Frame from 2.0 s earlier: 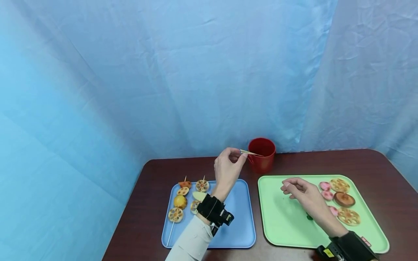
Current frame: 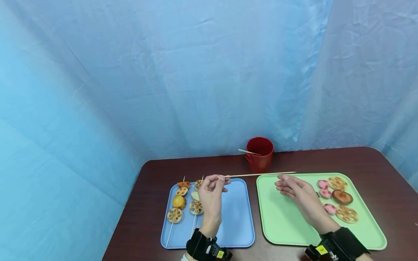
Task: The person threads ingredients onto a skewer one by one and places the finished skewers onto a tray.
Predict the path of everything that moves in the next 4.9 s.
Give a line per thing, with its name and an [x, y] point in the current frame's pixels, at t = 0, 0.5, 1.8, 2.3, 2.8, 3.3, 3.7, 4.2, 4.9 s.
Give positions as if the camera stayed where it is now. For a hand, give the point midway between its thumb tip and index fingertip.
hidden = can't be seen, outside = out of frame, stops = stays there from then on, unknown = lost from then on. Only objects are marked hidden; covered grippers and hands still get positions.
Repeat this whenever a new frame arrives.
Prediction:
wooden skewer: [257, 175] [260, 177] [255, 194] [248, 194] stops
green pepper piece: hidden hidden [304, 194] [304, 194] [306, 193] [306, 193] [305, 188] [296, 180] [289, 180]
left hand: [225, 177] [227, 181] [249, 199] [241, 200] stops
right hand: [281, 176] [284, 175] [288, 174] [303, 184] [304, 191] [303, 193] [301, 190] [295, 175] [290, 172]

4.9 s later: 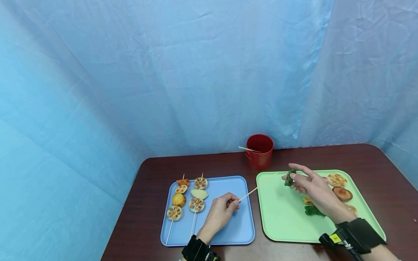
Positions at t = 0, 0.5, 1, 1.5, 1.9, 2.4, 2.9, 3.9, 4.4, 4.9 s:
wooden skewer: [247, 194] [248, 195] [248, 195] [252, 198] [252, 198] [252, 198] [252, 197] [252, 195] [254, 191] [257, 188]
green pepper piece: [290, 178] [287, 177] [288, 175] [285, 173] [284, 172] [282, 172] [279, 174] [276, 176] [266, 182] [263, 184]
right hand: [290, 169] [289, 171] [293, 171] [290, 171] [288, 171] [288, 171] [285, 172] [283, 175] [271, 180] [266, 181]

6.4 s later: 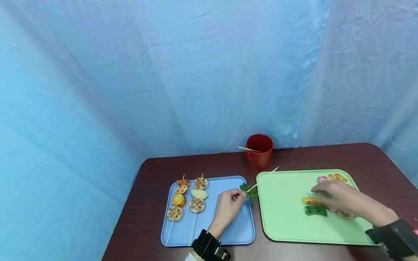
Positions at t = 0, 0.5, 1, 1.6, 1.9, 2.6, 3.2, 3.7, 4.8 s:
yellow pepper piece: [312, 200] [311, 200] [309, 195] [295, 178] [291, 173] [285, 170] [279, 172] [274, 178] [263, 187]
right hand: [313, 196] [312, 200] [307, 197] [294, 178] [292, 174] [287, 171] [285, 173] [280, 177] [277, 183]

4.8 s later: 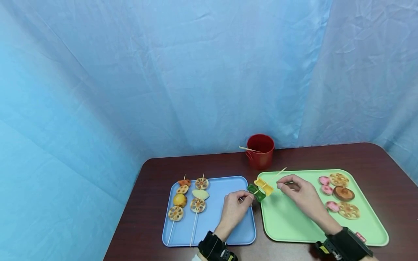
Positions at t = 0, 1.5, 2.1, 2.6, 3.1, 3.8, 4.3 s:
green pepper piece: [257, 192] [250, 192] [248, 193] [248, 193] [250, 195] stops
yellow pepper piece: [264, 187] [256, 186] [255, 187] [255, 187] [257, 189] stops
green pepper piece: hidden [316, 212] [311, 201] [302, 186] [291, 174] [283, 169] [282, 169]
right hand: [278, 183] [319, 206] [314, 201] [305, 185] [295, 173] [287, 169] [287, 168]

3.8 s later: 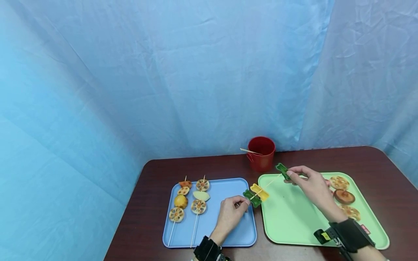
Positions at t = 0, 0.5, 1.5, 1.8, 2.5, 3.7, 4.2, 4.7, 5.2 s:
wooden skewer: [251, 199] [251, 199] [252, 198] [252, 197] [251, 197] [225, 207] [215, 209] [215, 212] [215, 222]
green pepper piece: [252, 198] [252, 198] [253, 197] [254, 196] [253, 195] [226, 202] [217, 205] stops
yellow pepper piece: [259, 192] [259, 192] [260, 191] [261, 190] [260, 190] [229, 193] [217, 196] [217, 198] hidden
green pepper piece: [283, 171] [283, 171] [277, 177] [272, 180] [267, 183] [233, 184] [218, 188] stops
left hand: [250, 202] [250, 202] [251, 201] [252, 200] [251, 201] [228, 207] [218, 213] [217, 213] [233, 176]
right hand: [288, 171] [287, 171] [282, 176] [277, 180] [272, 183] [274, 186] [273, 187] [273, 188] [280, 188]

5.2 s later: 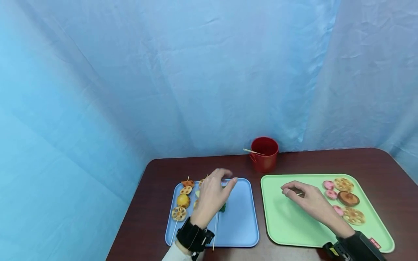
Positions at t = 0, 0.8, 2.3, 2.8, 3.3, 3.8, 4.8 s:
wooden skewer: [254, 152] [255, 153] [251, 165] [263, 174] [265, 180] [272, 190] [253, 190]
left hand: [235, 176] [248, 150] [225, 165] [233, 173] [235, 179] [257, 194] [248, 197]
right hand: [283, 189] [285, 188] [282, 187] [276, 177] [282, 177] [277, 183] [320, 193]

